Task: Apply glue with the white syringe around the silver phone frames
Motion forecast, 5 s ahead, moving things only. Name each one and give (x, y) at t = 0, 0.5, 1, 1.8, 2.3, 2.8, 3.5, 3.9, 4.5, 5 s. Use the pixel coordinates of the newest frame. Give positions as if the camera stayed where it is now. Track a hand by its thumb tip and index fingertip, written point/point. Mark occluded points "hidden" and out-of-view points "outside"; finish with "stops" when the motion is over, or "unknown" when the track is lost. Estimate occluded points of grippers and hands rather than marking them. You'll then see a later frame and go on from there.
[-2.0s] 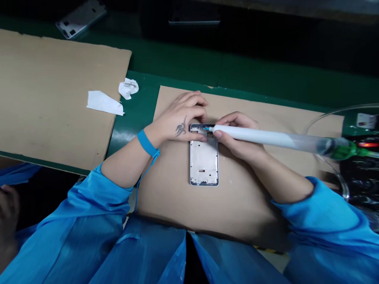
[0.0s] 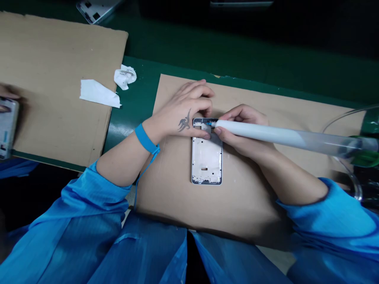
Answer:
white glue syringe: (284, 137) (288, 137) (284, 134) (283, 133) (283, 133) (285, 133) (300, 152) (268, 164) (261, 69) (199, 55)
silver phone frame: (207, 152) (206, 152) (208, 150) (207, 151) (208, 151) (208, 151) (208, 143) (208, 126) (244, 42) (270, 28)
silver phone frame: (98, 9) (98, 9) (98, 9) (98, 9) (98, 9) (98, 9) (98, 9) (98, 9) (98, 9) outside
left hand: (208, 140)/(203, 120) (209, 141)/(203, 121) (211, 143)/(206, 122) (209, 141)/(208, 123) (209, 141)/(207, 123) (207, 140)/(206, 122) (214, 137)/(212, 104) (200, 94)/(198, 89) (189, 99)/(193, 100) (191, 93)/(194, 89)
right hand: (207, 129)/(221, 124) (210, 129)/(222, 124) (212, 129)/(226, 125) (214, 125)/(228, 123) (213, 125)/(225, 121) (213, 124)/(226, 121) (233, 130)/(228, 113) (227, 141)/(229, 115) (249, 42)/(266, 23) (181, 42)/(198, 3)

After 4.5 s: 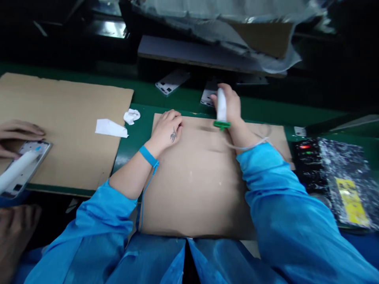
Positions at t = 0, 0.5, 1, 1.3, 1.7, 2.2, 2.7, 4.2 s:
white glue syringe: (221, 108) (182, 102) (188, 94) (201, 129) (233, 128) (266, 96) (274, 95) (254, 169)
silver phone frame: (209, 92) (286, 101) stops
silver phone frame: (172, 81) (188, 79) (231, 72) (240, 95) (233, 131) (214, 128) (208, 129) (222, 158)
silver phone frame: (252, 79) (252, 79) (252, 79) (252, 79) (252, 79) (280, 82) (276, 84) (200, 128)
left hand: (179, 128)/(182, 128) (180, 124)/(181, 122) (180, 120)/(178, 117) (170, 109)/(171, 99) (195, 147)/(192, 113) (188, 153)/(187, 110) (183, 148)/(184, 113) (188, 150)/(194, 113)
right hand: (210, 95)/(217, 86) (170, 96)/(177, 78) (204, 81)/(198, 71) (199, 113)/(192, 102) (224, 112)/(225, 99) (261, 91)/(273, 79) (269, 97)/(291, 88) (238, 151)/(243, 138)

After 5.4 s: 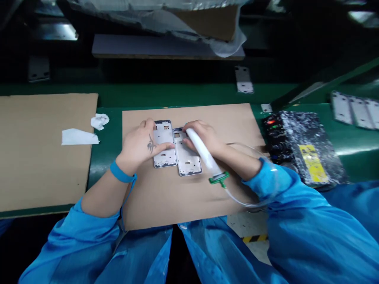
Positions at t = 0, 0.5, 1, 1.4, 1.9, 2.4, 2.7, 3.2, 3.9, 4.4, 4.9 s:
white glue syringe: (204, 154) (208, 157) (224, 133) (222, 136) (221, 136) (219, 135) (221, 135) (224, 134) (223, 132) (221, 132) (220, 133)
silver phone frame: (188, 153) (182, 153) (184, 160) stops
silver phone frame: (164, 144) (158, 157) (158, 161) (157, 161) (158, 160) (158, 160) (158, 159) (161, 156) stops
left hand: (175, 147)/(155, 130) (175, 145)/(163, 125) (182, 152)/(176, 139) (180, 152)/(175, 139) (181, 151)/(175, 139) (182, 150)/(174, 139) (182, 151)/(175, 139) (181, 149)/(176, 138) stops
right hand: (183, 140)/(182, 132) (182, 143)/(180, 132) (187, 138)/(187, 130) (181, 139)/(188, 134) stops

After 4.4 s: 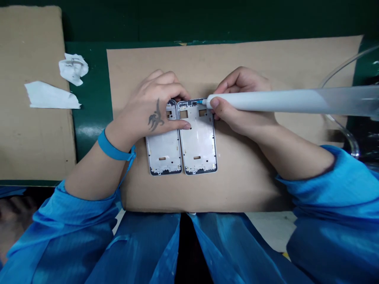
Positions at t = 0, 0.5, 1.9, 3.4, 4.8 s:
white glue syringe: (293, 101) (290, 104) hidden (268, 106) (272, 100)
silver phone frame: (198, 137) (198, 137) outside outside outside
silver phone frame: (164, 140) (164, 140) (161, 149) (174, 142) (177, 140)
left hand: (196, 128)/(191, 106) (197, 129)/(193, 105) (173, 123)/(170, 104) (180, 119)/(173, 109) (183, 123)/(173, 109)
right hand: (200, 109)/(219, 98) (197, 114)/(214, 99) (175, 77)/(191, 55) (180, 109)/(193, 101) (182, 114)/(201, 101)

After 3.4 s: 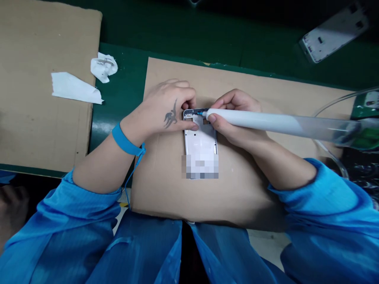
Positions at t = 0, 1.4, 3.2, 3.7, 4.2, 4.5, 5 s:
white glue syringe: (284, 124) (288, 120) (300, 135) (211, 38) (288, 27) (274, 49) (283, 124)
silver phone frame: (200, 144) (201, 143) (199, 126) outside outside stops
silver phone frame: hidden hidden outside outside outside outside (241, 81)
left hand: (196, 126)/(192, 116) (200, 129)/(192, 116) (192, 105)/(193, 84) (155, 76)/(156, 65) (158, 85)/(163, 77) (159, 85)/(164, 78) (156, 80)/(162, 69)
right hand: (204, 116)/(212, 111) (205, 120)/(220, 112) (231, 119)/(228, 99) (191, 21)/outside (262, 42)/outside (259, 48)/(307, 9) (251, 104)/(276, 80)

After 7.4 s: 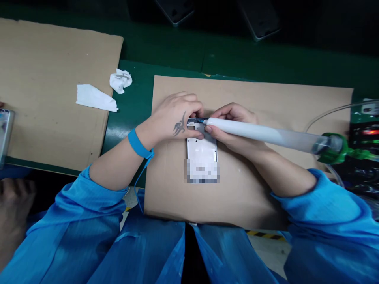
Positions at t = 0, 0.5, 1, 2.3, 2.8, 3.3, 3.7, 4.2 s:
white glue syringe: (272, 136) (276, 134) (280, 134) (282, 131) (281, 130) (295, 131) (239, 143) (246, 49)
silver phone frame: (202, 150) (202, 150) (202, 150) (202, 150) (203, 149) (204, 149) (200, 124) (189, 21)
left hand: (201, 136)/(198, 121) (201, 135)/(198, 120) (202, 137)/(198, 120) (204, 140)/(199, 121) (203, 138)/(200, 120) (206, 141)/(200, 120) (168, 87)/(174, 89) (163, 91)/(166, 95)
right hand: (202, 128)/(212, 122) (202, 130)/(213, 125) (202, 129)/(214, 124) (206, 124)/(217, 119) (204, 125)/(215, 120) (214, 119)/(223, 118) (201, 120)/(202, 103) (241, 27)/(258, 12)

